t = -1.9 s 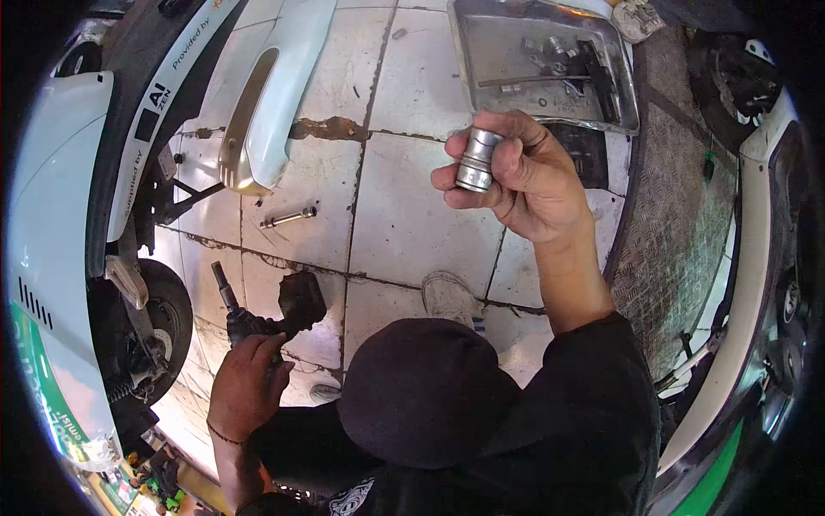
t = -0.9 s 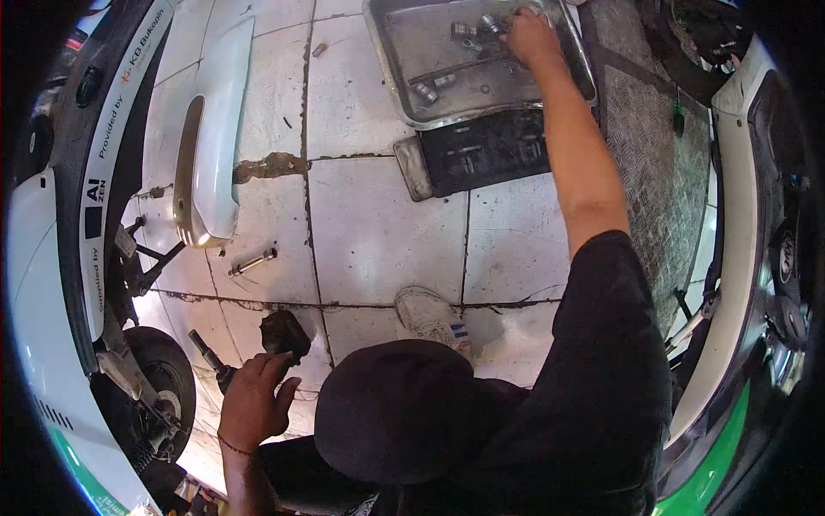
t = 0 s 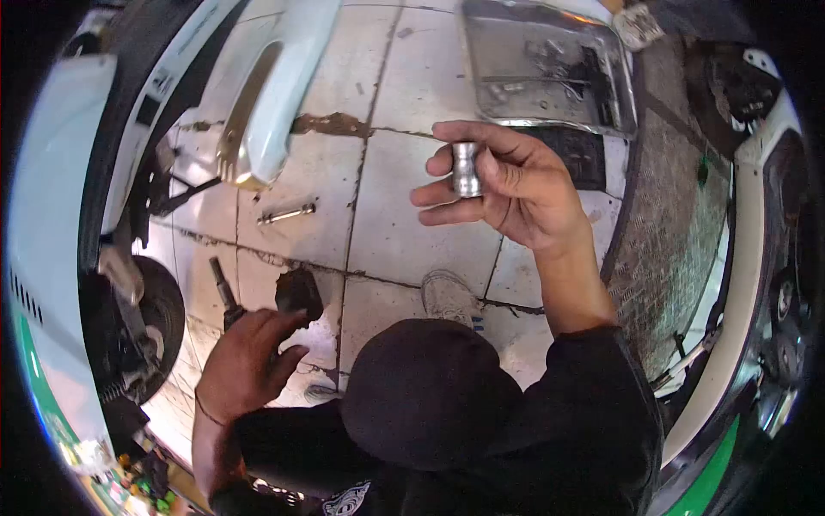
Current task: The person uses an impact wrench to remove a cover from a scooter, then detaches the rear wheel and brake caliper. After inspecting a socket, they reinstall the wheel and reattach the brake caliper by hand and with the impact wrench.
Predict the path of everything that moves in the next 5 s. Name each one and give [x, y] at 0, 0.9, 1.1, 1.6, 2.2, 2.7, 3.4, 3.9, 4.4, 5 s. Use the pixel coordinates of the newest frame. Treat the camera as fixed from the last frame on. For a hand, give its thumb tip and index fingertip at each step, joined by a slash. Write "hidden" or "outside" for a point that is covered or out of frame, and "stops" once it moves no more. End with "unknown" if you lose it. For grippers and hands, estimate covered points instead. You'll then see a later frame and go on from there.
black cordless impact wrench: [268, 319] [268, 319] [268, 319] [268, 319] [268, 319] [268, 319] [276, 313] [280, 393] [298, 396] [276, 332]
chrome socket: [467, 169] [184, 415] [178, 426] [192, 457] [182, 458] [162, 442] hidden hidden hidden hidden
long dark socket bit: [220, 280] [220, 280] [220, 280] [220, 280] [220, 280] [220, 280] [231, 287] [226, 380] [209, 415] [171, 365]
long steel bolt: [286, 214] [338, 203] hidden hidden hidden hidden hidden hidden hidden hidden
left hand: [300, 348]/[299, 309] [168, 416]/[174, 387] [173, 437]/[173, 405] [192, 470]/[186, 439] [181, 471]/[173, 435] [162, 464]/[160, 416] [219, 382]/[227, 372] [210, 355]/[220, 345] [207, 395]/[210, 398] [169, 344]/[190, 349]
right hand: [491, 148]/[440, 128] [332, 197]/[332, 192] [544, 82]/[540, 73] [363, 193]/[356, 171] [371, 241]/[365, 229] [394, 226]/[391, 214] [288, 332]/[265, 325] [294, 404]/[262, 380] [293, 389]/[266, 382] [277, 349]/[251, 322]

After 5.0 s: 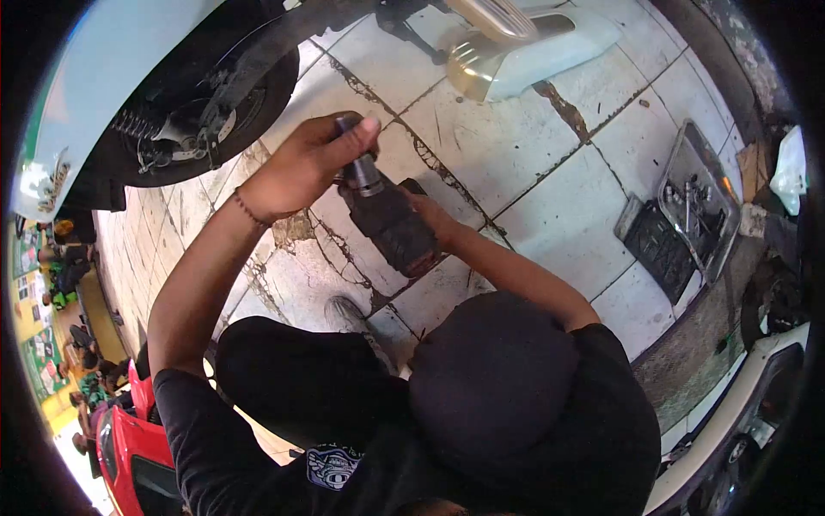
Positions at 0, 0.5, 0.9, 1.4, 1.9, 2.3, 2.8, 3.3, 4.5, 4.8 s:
black cordless impact wrench: [391, 222] [407, 219] [389, 216] [351, 188] [226, 234] [217, 250] [172, 219] [150, 208] [152, 193] [192, 193]
chrome socket: hidden hidden [281, 152] [273, 190] [216, 212] [208, 228] [176, 150] hidden hidden hidden
long dark socket bit: [353, 139] [460, 147] hidden hidden hidden hidden hidden hidden hidden hidden
left hand: [369, 118]/[368, 151] [419, 130]/[413, 138] [283, 149]/[302, 136] [255, 191]/[272, 176] [211, 218]/[216, 197] [202, 233]/[214, 216] [161, 162]/[178, 152] [157, 169]/[175, 150] [157, 175]/[172, 151] [197, 199]/[221, 185]
right hand: [389, 238]/[378, 192] [429, 172]/[428, 130] [680, 201]/[696, 201] [355, 213]/[363, 201] [242, 260]/[230, 243] [241, 259]/[225, 241] [217, 204]/[207, 175] [182, 196]/[178, 164] [204, 164]/[197, 155] [201, 201]/[205, 170]

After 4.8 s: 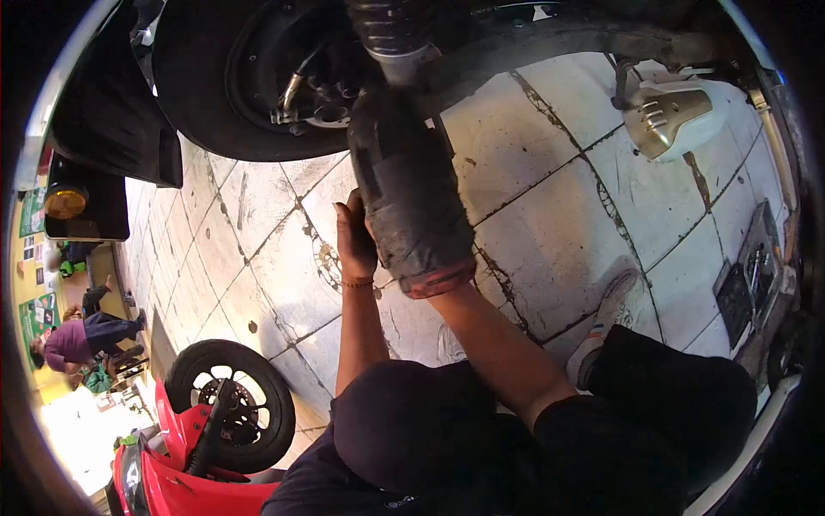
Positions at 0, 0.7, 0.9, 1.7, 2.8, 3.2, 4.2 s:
black cordless impact wrench: [410, 193] [413, 194] [421, 195] [372, 228] [369, 213] [380, 208] [519, 225]
chrome socket: hidden hidden [372, 94] [323, 130] [301, 135] [317, 128] [504, 138]
left hand: [332, 195]/[370, 181] [329, 202]/[375, 179] [335, 202]/[375, 180] [311, 146]/[332, 141] [316, 186]/[361, 193] [333, 179]/[367, 186] [405, 251]/[397, 239]
right hand: [379, 204]/[396, 155] [371, 212]/[402, 150] [375, 214]/[390, 171] [361, 215]/[370, 178] [331, 218]/[334, 192] [346, 219]/[351, 182] [480, 217]/[499, 197]

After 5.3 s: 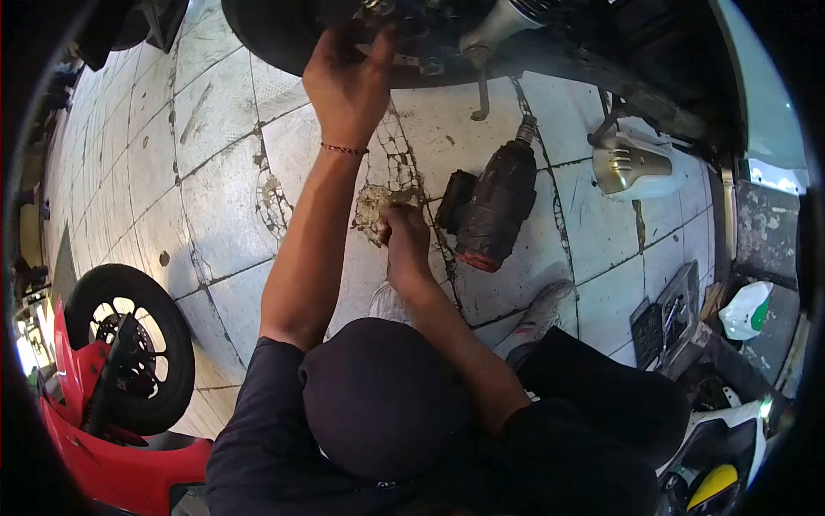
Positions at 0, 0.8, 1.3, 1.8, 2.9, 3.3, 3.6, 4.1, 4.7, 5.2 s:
black cordless impact wrench: [495, 206] [495, 206] [495, 206] [579, 216] [626, 216] stops
black brake caliper: [406, 19] [416, 11] [406, 12] [414, 12] [416, 5] [420, 1] outside [431, 3] stops
left hand: [390, 29]/[365, 30] [365, 24]/[377, 31] [365, 22]/[367, 23] [365, 26]/[375, 23] [353, 74]/[377, 74] [325, 19]/[327, 20] [401, 25]/outside [409, 21]/outside [381, 28]/[374, 2] [372, 35]/outside
right hand: [389, 207]/[389, 209] [385, 204]/[386, 204] [537, 123]/[562, 129] [576, 180]/[589, 170] [475, 51]/[454, 51] outside/[416, 9] outside/[402, 3] outside/[416, 11] outside/[438, 13] outside/[426, 11]

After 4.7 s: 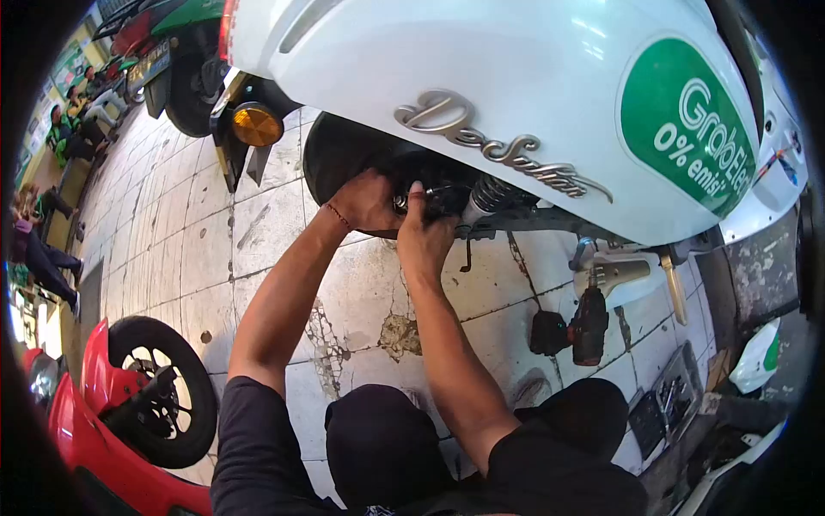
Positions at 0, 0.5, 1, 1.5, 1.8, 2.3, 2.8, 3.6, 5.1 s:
left hand: [406, 213]/[402, 191] [400, 215]/[400, 185] [108, 393]/[92, 382] unknown
right hand: [414, 182]/[439, 203] [414, 188]/[432, 202] [634, 282]/[604, 207] unknown

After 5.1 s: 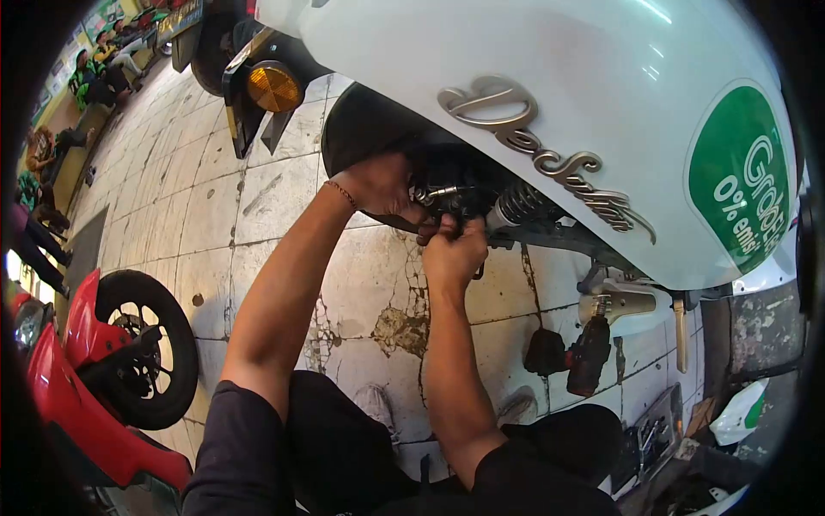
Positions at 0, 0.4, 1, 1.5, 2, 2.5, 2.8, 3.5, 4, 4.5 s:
scooter rear wheel: [406, 155] [406, 155] [406, 155] [406, 155] [406, 155] [429, 175] [411, 164] [364, 171] [406, 169] [392, 175]
black brake caliper: [451, 196] [456, 194] [459, 198] [460, 199] [455, 201] [460, 205] [441, 201] [418, 197] [418, 199] [428, 200]
left hand: [417, 215]/[419, 178] [422, 217]/[430, 180] [432, 214]/[430, 168] [433, 207]/[428, 174] [435, 211]/[425, 177] [356, 146]/[319, 141] [369, 138]/[331, 119] [369, 130]/[335, 115] [338, 161]/[329, 161] [354, 131]/[328, 127]
right hand: [445, 210]/[448, 207] [458, 190]/[465, 203] [449, 183]/[464, 204] [444, 183]/[463, 200] [443, 185]/[465, 206] [420, 203]/[490, 199] [424, 213]/[433, 196] [436, 216]/[422, 173] [438, 210]/[420, 178] [454, 211]/[430, 174]

